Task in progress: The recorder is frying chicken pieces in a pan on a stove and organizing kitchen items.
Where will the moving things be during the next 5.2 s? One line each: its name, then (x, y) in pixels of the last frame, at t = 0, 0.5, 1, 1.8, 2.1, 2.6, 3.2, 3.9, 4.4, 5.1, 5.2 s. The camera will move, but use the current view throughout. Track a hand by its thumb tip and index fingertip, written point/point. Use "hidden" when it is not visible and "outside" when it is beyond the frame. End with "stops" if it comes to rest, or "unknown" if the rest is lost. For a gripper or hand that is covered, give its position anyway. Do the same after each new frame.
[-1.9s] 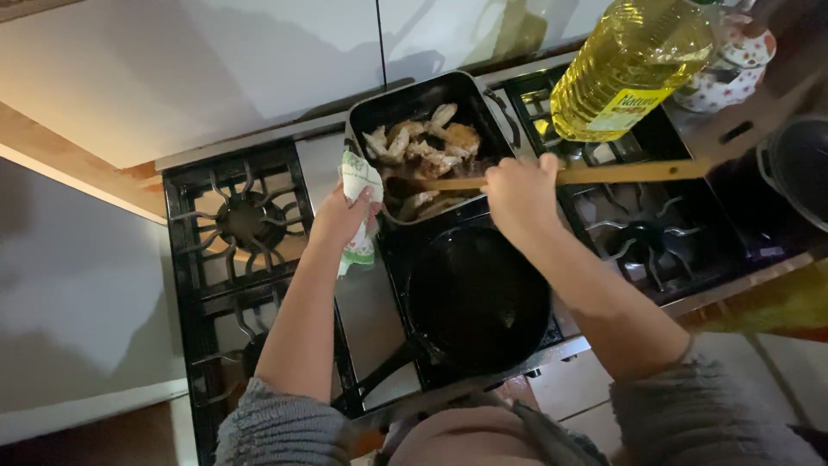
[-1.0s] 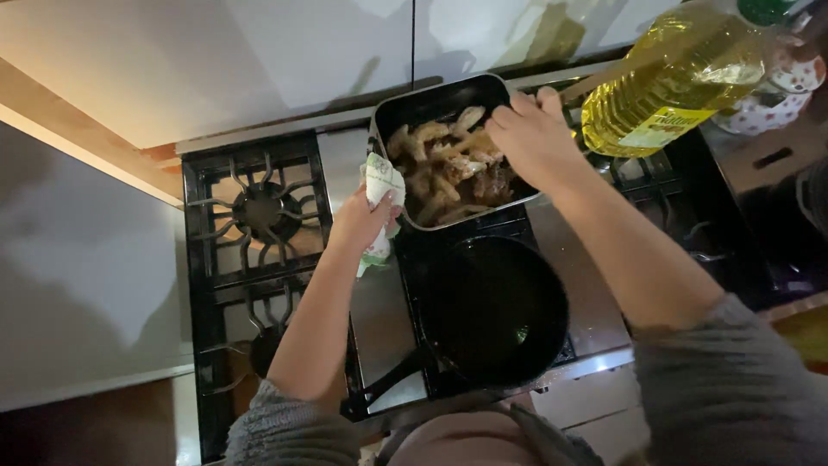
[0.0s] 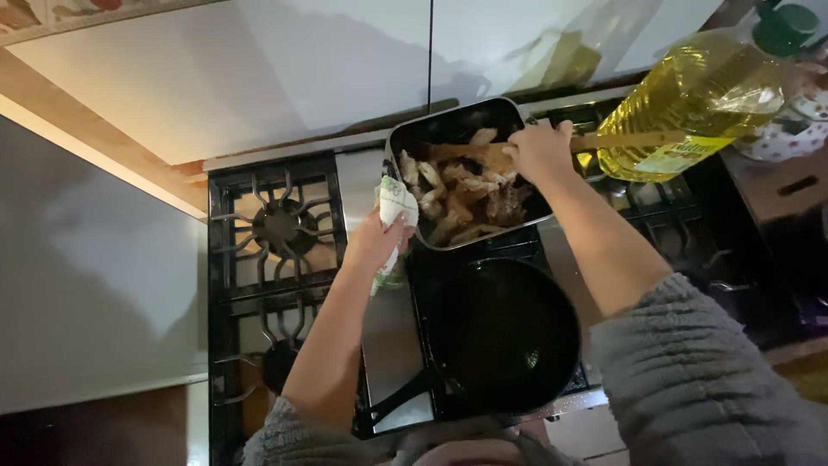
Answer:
long wooden spoon: (556, 145) (564, 155) (550, 201) (559, 157) (609, 127) (627, 153) (689, 174) (628, 217) (652, 148) (634, 117) (631, 122)
left hand: (404, 214)/(400, 205) (403, 214)/(385, 190) (403, 214)/(391, 198) (402, 212)/(393, 199) (401, 212)/(394, 200) (404, 211)/(395, 197) (399, 210)/(389, 195) stops
right hand: (507, 150)/(516, 154) (510, 170)/(522, 177) (496, 185)/(520, 202) (517, 163)/(514, 151) (563, 132)/(562, 127) (567, 159)/(573, 170) (612, 194)/(630, 188) (589, 198)/(596, 200) (577, 187)/(566, 180) (595, 140)/(587, 134) (580, 156)/(568, 152)

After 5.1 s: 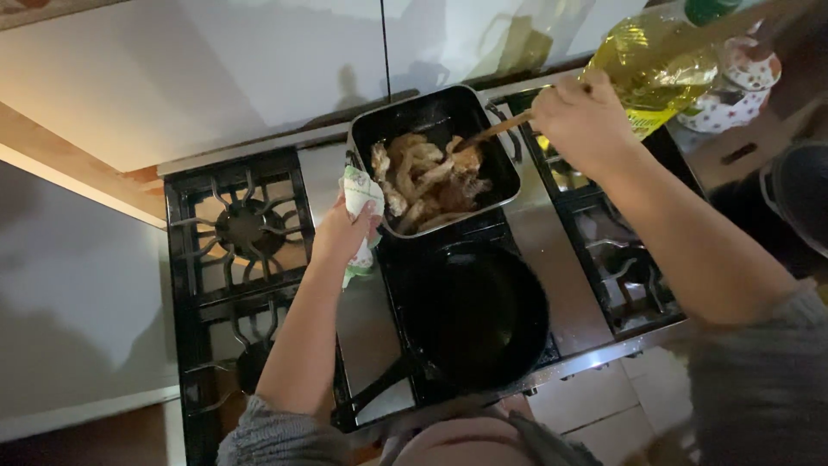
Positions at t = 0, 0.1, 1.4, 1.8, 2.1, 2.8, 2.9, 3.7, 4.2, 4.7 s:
long wooden spoon: (589, 93) (587, 98) (547, 171) (608, 117) (614, 137) (595, 157) (582, 158) (571, 191) (583, 146) (562, 151)
folded white and green kitchen towel: (361, 216) (361, 214) (360, 211) (362, 212) (362, 213) (359, 215) (363, 216) (365, 219) (334, 207) (214, 288)
browned chicken pieces: (427, 180) (428, 178) (420, 160) (421, 161) (421, 161) (429, 173) (427, 166) stops
left hand: (372, 202)/(360, 189) (372, 201)/(359, 189) (370, 200)/(362, 189) (371, 202)/(347, 180) (373, 200)/(362, 189) (366, 202)/(343, 172) (372, 207)/(351, 182) (374, 206)/(357, 182) (338, 189)/(329, 184) (201, 279)/(199, 266)
right hand: (555, 118)/(547, 113) (542, 135)/(530, 132) (497, 192)/(498, 187) (537, 169)/(530, 167) (544, 163)/(547, 162) (526, 181)/(531, 183) (516, 179)/(517, 182) (513, 196)/(528, 189) (519, 163)/(508, 151) (522, 156)/(519, 140)

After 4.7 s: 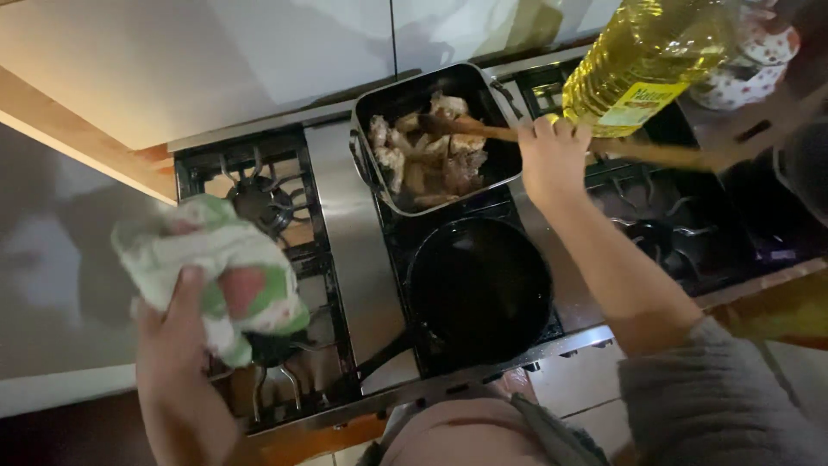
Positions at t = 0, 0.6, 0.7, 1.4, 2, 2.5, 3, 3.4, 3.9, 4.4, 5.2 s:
long wooden spoon: (569, 141) (516, 153) (517, 154) (570, 177) (570, 177) (570, 177) (511, 164) (565, 183) (787, 458) outside outside
folded white and green kitchen towel: (213, 274) (236, 294) (242, 297) (569, 406) outside (493, 343) (455, 296) (467, 233) (714, 417) outside outside
left hand: (200, 265)/(199, 252) (208, 293)/(209, 278) (215, 294)/(216, 281) (530, 373)/(560, 386) (593, 418)/(632, 425) (434, 316)/(473, 300) (394, 267)/(431, 257) (421, 216)/(453, 198) (692, 360)/(726, 375) outside outside
right hand: (528, 145)/(525, 129) (508, 152)/(498, 141) (509, 148)/(498, 136) (624, 428)/(598, 373) outside/(696, 457) (581, 239)/(581, 217) (551, 195)/(558, 177) (628, 297)/(642, 289) outside outside outside

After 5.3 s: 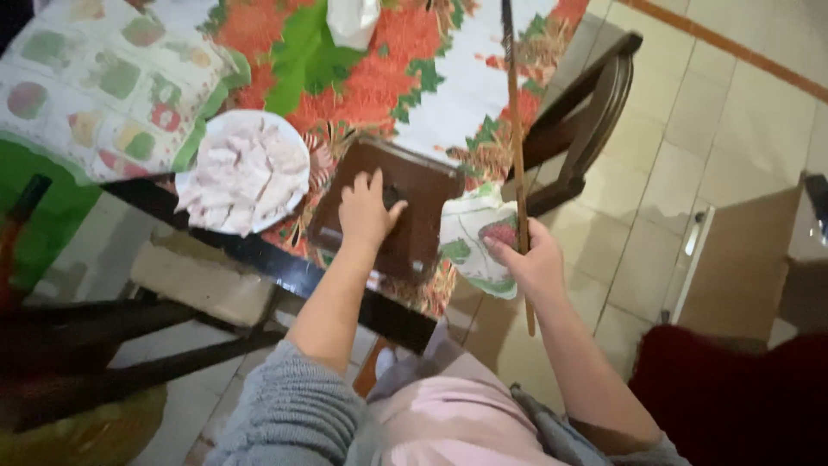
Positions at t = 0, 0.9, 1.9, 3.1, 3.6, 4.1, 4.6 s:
long wooden spoon: (517, 155) (444, 128) hidden hidden hidden hidden hidden
folded white and green kitchen towel: (479, 239) (454, 150) hidden hidden hidden hidden hidden
square brown pan lid: (389, 203) (317, 217) outside outside outside outside outside
left hand: (402, 206)/(377, 177) (321, 224)/(291, 197) outside outside outside outside outside
right hand: (491, 245)/(503, 231) (439, 179)/(448, 160) (99, 258)/(72, 275) outside outside outside outside

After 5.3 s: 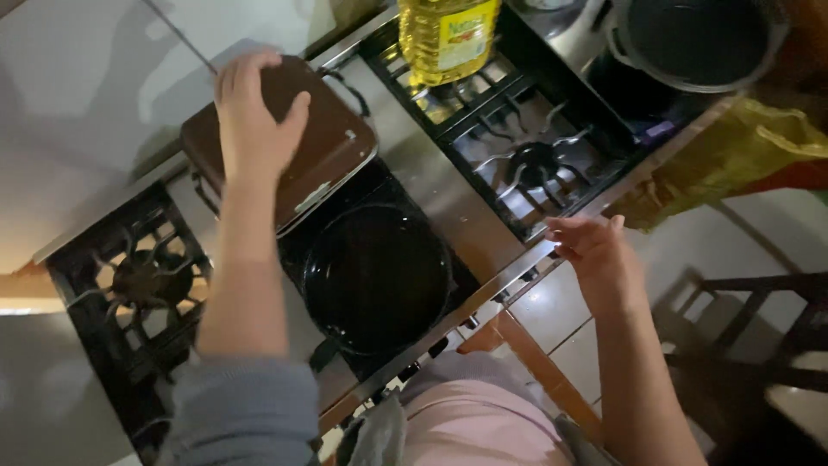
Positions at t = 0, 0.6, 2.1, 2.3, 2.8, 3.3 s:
left hand: (306, 105)/(278, 70) (487, 191)/(514, 176) outside outside outside outside
right hand: (623, 217)/(569, 224) (822, 337)/(735, 303) outside outside outside outside

